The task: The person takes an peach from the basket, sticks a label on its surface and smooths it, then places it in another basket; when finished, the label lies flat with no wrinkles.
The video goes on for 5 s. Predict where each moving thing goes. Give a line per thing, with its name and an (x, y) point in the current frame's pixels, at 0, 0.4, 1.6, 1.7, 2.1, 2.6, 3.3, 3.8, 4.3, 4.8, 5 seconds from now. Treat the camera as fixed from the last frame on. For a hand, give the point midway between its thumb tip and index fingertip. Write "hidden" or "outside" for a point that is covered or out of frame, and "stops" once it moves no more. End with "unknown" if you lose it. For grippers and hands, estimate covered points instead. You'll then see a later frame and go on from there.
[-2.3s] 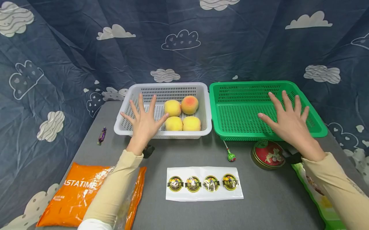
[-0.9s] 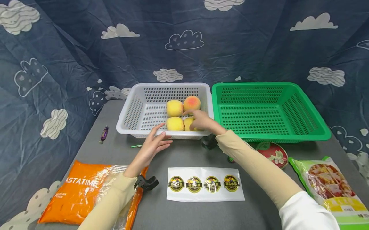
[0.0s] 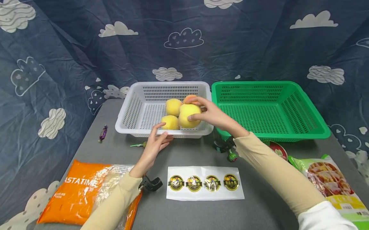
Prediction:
yellow peach: (190, 116) (200, 145) (203, 153) stops
round black and gold sticker: (231, 182) (231, 182) (231, 182) (231, 182) (231, 182) (230, 183) (213, 157) (204, 152) stops
right hand: (192, 111) (204, 139) (220, 154) (224, 160) (229, 178) (230, 181) (218, 151) (209, 146) (212, 152) stops

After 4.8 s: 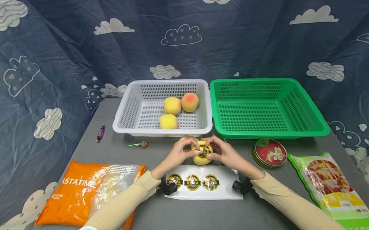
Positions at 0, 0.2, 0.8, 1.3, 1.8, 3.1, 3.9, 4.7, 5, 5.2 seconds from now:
yellow peach: (202, 153) (202, 153) (202, 153) (202, 154) (202, 153) (202, 154) (213, 158) (243, 116) (240, 120) (239, 123)
round black and gold sticker: (203, 151) (203, 150) (203, 151) (203, 152) (203, 152) (204, 153) (214, 157) (245, 114) (244, 118) (243, 120)
left hand: (204, 150) (204, 149) (204, 150) (207, 147) (207, 146) (206, 148) (220, 156) (253, 114) (250, 119) (247, 120)
right hand: (211, 151) (212, 150) (211, 149) (213, 146) (213, 147) (213, 148) (259, 139) (299, 133) stops

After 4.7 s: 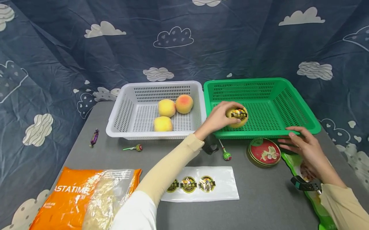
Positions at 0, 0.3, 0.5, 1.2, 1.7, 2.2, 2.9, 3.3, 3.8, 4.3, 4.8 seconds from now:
yellow peach: (237, 116) (234, 121) (233, 123) stops
yellow peach: (163, 124) (163, 124) (163, 124) (163, 124) (163, 124) (163, 124) (163, 123) (173, 111) (195, 140) (199, 155) (198, 154)
round black and gold sticker: (239, 114) (238, 119) (237, 120) (233, 123) stops
left hand: (246, 115) (244, 119) (241, 120) (203, 106) (165, 129) stops
right hand: (291, 131) (291, 132) (291, 132) (286, 118) (224, 89) (172, 109) (168, 118) (179, 106) (202, 134) (204, 150) (203, 150)

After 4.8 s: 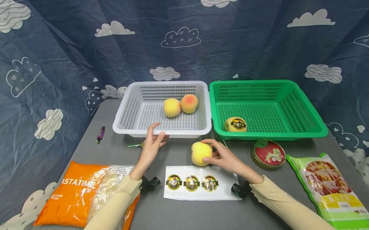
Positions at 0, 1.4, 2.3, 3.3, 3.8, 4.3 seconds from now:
round black and gold sticker: (210, 183) (210, 186) (202, 154) stops
left hand: (168, 127) (201, 195) (206, 153) (204, 151) (205, 150) (207, 148)
right hand: (208, 150) (216, 178) (210, 147) (213, 151) (212, 147) (210, 150)

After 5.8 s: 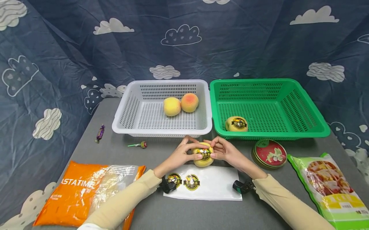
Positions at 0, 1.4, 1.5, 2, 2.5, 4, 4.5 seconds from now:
yellow peach: (203, 155) (203, 155) (203, 155) (203, 155) (203, 155) (235, 133) (264, 119)
round black and gold sticker: (204, 153) (203, 154) (203, 155) (204, 153) (204, 154) (233, 133) (266, 117)
left hand: (210, 151) (207, 147) (206, 147) (207, 147) (206, 148) (242, 133) (275, 117)
right hand: (215, 150) (214, 149) (214, 148) (211, 151) (212, 153) (297, 135) (300, 134)

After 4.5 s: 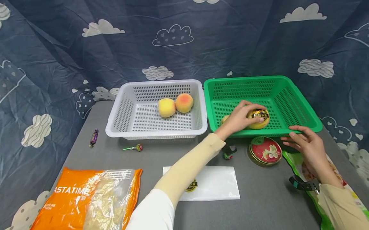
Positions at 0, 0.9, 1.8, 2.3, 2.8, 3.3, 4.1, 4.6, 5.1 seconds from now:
yellow peach: (258, 118) (252, 123) stops
yellow peach with red blush: (184, 103) (184, 103) (184, 103) (184, 103) (181, 111) (178, 105) (196, 128) (205, 157) (202, 154)
round black and gold sticker: (260, 115) (255, 122) stops
left hand: (269, 115) (247, 116) (170, 130) stops
right hand: (293, 130) (291, 130) (209, 84) (183, 90) (181, 107) (180, 100) (200, 122) (208, 153) (205, 153)

